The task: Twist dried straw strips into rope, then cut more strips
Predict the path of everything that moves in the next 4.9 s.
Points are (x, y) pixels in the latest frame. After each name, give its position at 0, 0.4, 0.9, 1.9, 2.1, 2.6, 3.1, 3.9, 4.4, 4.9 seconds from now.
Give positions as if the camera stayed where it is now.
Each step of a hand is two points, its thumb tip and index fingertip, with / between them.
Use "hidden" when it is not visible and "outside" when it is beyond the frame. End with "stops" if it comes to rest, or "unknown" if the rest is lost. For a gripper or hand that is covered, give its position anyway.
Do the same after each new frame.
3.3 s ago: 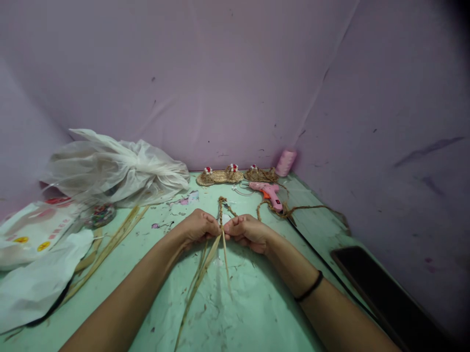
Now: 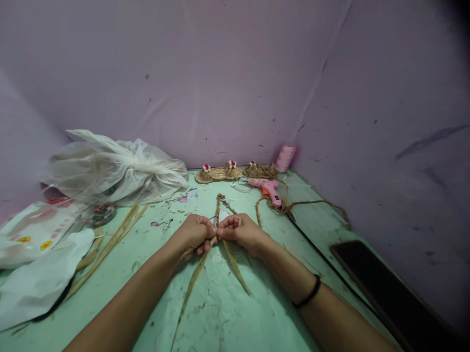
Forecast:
left hand: (217, 234)/(215, 236) (220, 234)/(216, 239) (218, 236)/(218, 240) (219, 234)/(217, 237) (214, 240)/(211, 244) (221, 249)/(224, 246) (219, 233)/(222, 234) (219, 239)/(214, 244) (219, 238)/(217, 239) (213, 242)/(213, 247)
right hand: (216, 235)/(220, 232) (223, 235)/(222, 235) (226, 240)/(224, 242) (224, 234)/(227, 234) (223, 235)/(226, 235) (222, 237)/(222, 235) (222, 237)/(222, 236) (224, 239)/(226, 245) (225, 231)/(225, 236) (220, 237)/(224, 240)

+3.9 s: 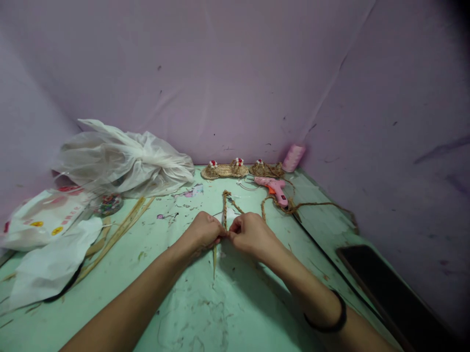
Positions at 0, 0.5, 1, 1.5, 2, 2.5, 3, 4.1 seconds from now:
narrow dried straw strip: (128, 226) (128, 226) (128, 226) (128, 226) (144, 214) (206, 250) (193, 274) (202, 259)
left hand: (224, 234)/(220, 239) (225, 233)/(223, 234) (219, 237)/(219, 242) (121, 200)/(123, 201) (152, 206)/(155, 207) (212, 234)/(214, 241) (211, 239)/(216, 241) (215, 234)/(218, 236)

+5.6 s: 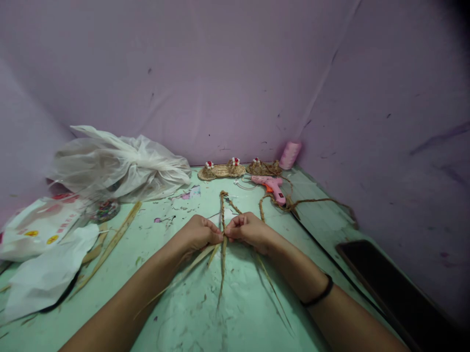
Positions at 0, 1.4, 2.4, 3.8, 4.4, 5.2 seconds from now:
narrow dried straw strip: (184, 274) (231, 269) (242, 273) hidden hidden hidden
left hand: (223, 239)/(221, 239) (226, 233)/(222, 239) (224, 233)/(220, 235) (217, 238)/(218, 237) (219, 236)/(217, 237) (206, 242)/(206, 247)
right hand: (228, 235)/(228, 236) (224, 230)/(226, 236) (226, 239)/(227, 231) (220, 253)/(218, 251) (220, 236)/(218, 241) (220, 235)/(222, 236)

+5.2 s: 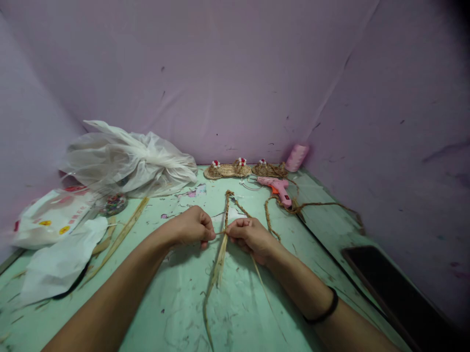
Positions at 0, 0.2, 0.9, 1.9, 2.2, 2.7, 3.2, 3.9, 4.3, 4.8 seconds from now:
wide dried straw strip: (125, 231) (124, 230) (120, 228) (185, 249) (193, 266) (208, 273) (208, 276) (198, 290) (201, 286) (201, 287)
thin dried straw strip: hidden hidden hidden hidden hidden hidden (211, 240) (173, 230) (150, 224) (150, 224)
left hand: (213, 240)/(214, 244) (190, 217)/(192, 215) (135, 209)/(136, 208) (200, 218)/(196, 220) (212, 231)/(207, 234) (217, 236)/(213, 242) (212, 229)/(210, 234) unknown
right hand: (227, 233)/(229, 234) (227, 234)/(228, 236) (222, 233)/(230, 241) (220, 233)/(229, 237) (224, 231)/(228, 232) (225, 234)/(229, 237) (225, 233)/(228, 235) (229, 233)/(231, 234) (231, 231)/(236, 233) (232, 231)/(240, 233)

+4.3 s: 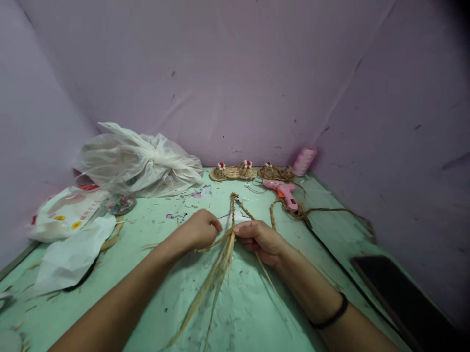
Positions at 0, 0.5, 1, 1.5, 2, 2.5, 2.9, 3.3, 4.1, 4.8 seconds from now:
wide dried straw strip: (205, 286) (205, 288) (187, 271) (193, 276) (212, 287) (251, 292) (250, 294) (270, 288) (268, 289) hidden
left hand: (211, 234)/(218, 230) (231, 242)/(231, 244) (218, 238)/(215, 241) (222, 243)/(219, 248) (228, 240)/(226, 245) (239, 242)/(227, 242) (241, 239)/(235, 243) (238, 241)/(227, 242) (229, 241)/(228, 243) (231, 240)/(229, 243)
right hand: (236, 233)/(240, 236) (237, 233)/(244, 236) (231, 237)/(232, 240) (231, 237)/(228, 239) (231, 238)/(232, 244) (232, 237)/(234, 238) stops

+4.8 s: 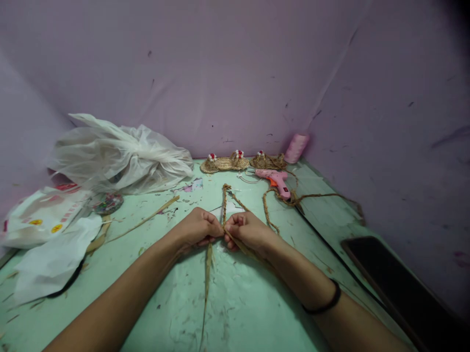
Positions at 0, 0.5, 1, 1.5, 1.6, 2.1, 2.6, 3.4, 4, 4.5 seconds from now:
left hand: (222, 233)/(220, 236) (221, 234)/(217, 235) (219, 233)/(215, 236) (219, 232)/(215, 233) (219, 233)/(216, 234) (217, 237)/(215, 240) (219, 246)/(219, 249) (223, 236)/(222, 241) (219, 240)/(213, 241) (220, 237)/(216, 238)
right hand: (226, 231)/(227, 230) (229, 230)/(231, 236) (223, 239)/(221, 246) (231, 219)/(229, 223) (225, 226)/(221, 231) (220, 232)/(223, 237) (220, 234)/(220, 233) (219, 231)/(223, 234) (227, 240)/(228, 246) (227, 234)/(228, 240)

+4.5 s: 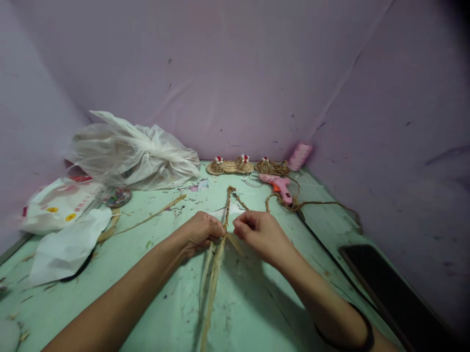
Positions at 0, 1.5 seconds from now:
left hand: (226, 234)/(222, 236) (224, 242)/(223, 246)

